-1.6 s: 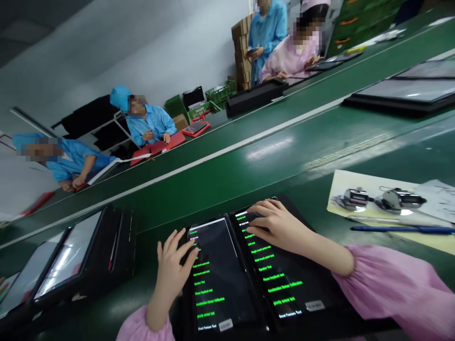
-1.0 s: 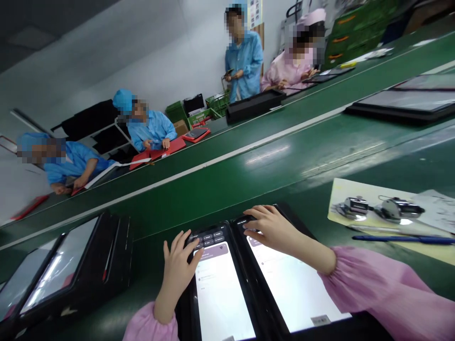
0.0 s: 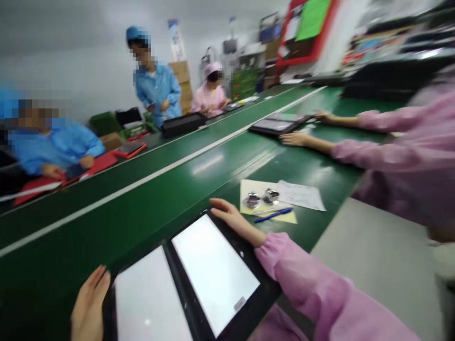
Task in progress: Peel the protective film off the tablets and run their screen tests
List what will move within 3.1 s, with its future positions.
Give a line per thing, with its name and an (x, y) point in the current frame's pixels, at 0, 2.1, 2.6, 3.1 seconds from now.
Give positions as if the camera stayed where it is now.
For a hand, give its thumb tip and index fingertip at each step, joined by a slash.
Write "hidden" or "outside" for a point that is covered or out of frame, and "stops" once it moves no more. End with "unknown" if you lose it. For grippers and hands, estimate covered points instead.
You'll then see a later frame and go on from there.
black tray with two tablets: (183, 284) hidden (61, 247) (61, 247)
left hand: (110, 268)/(105, 264) outside outside outside

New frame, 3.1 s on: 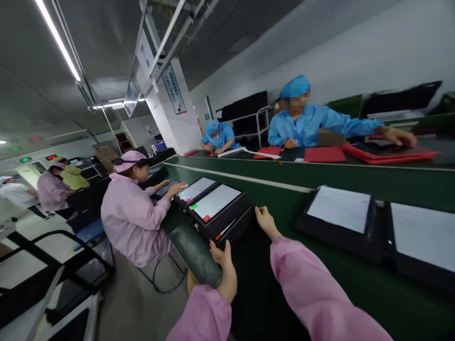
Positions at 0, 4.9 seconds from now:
black tray with two tablets: (209, 201) (372, 337)
clear protective film: (216, 202) outside
clear protective film: (196, 189) (315, 272)

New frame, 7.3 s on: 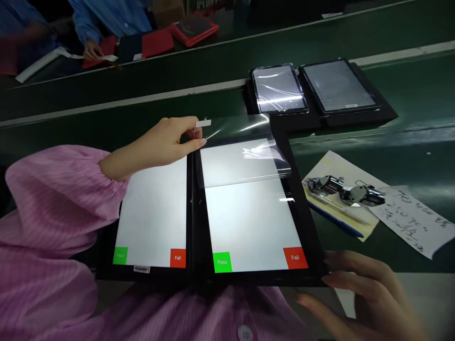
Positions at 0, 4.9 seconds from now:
clear protective film: (242, 156) (241, 248)
left hand: (206, 138)/(198, 140) (125, 152)/(132, 152)

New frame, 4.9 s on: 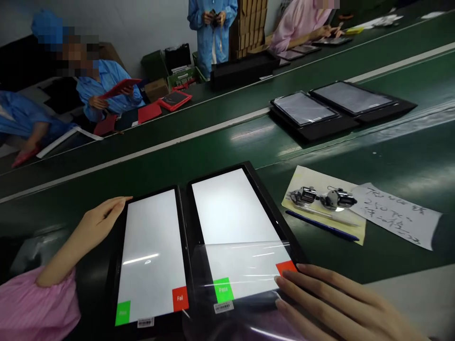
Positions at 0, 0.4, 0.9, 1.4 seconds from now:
clear protective film: (249, 282) (251, 304) (244, 257) (239, 221)
left hand: (127, 201)/(132, 199) (145, 198)/(144, 194) (170, 192)/(170, 187) (116, 321)/(116, 337)
right hand: (322, 325)/(274, 305) outside/(287, 324) unknown

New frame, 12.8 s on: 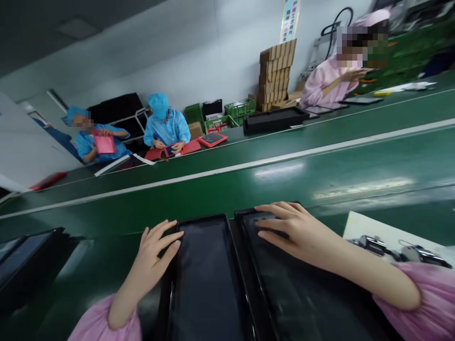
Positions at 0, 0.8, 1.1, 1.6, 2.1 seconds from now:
black tray with two tablets: (249, 279) (249, 279) (249, 279) (251, 289) (256, 292)
clear protective film: (206, 282) (206, 282) (206, 282) (205, 294) (207, 292)
left hand: (177, 243)/(185, 237) (184, 239)/(189, 232) (178, 247)/(181, 231) (232, 265)/(222, 227) (232, 272)/(225, 242)
right hand: (260, 232)/(255, 230) (254, 224)/(251, 226) (278, 218)/(265, 210) (301, 207)/(296, 193) (303, 223)/(300, 196)

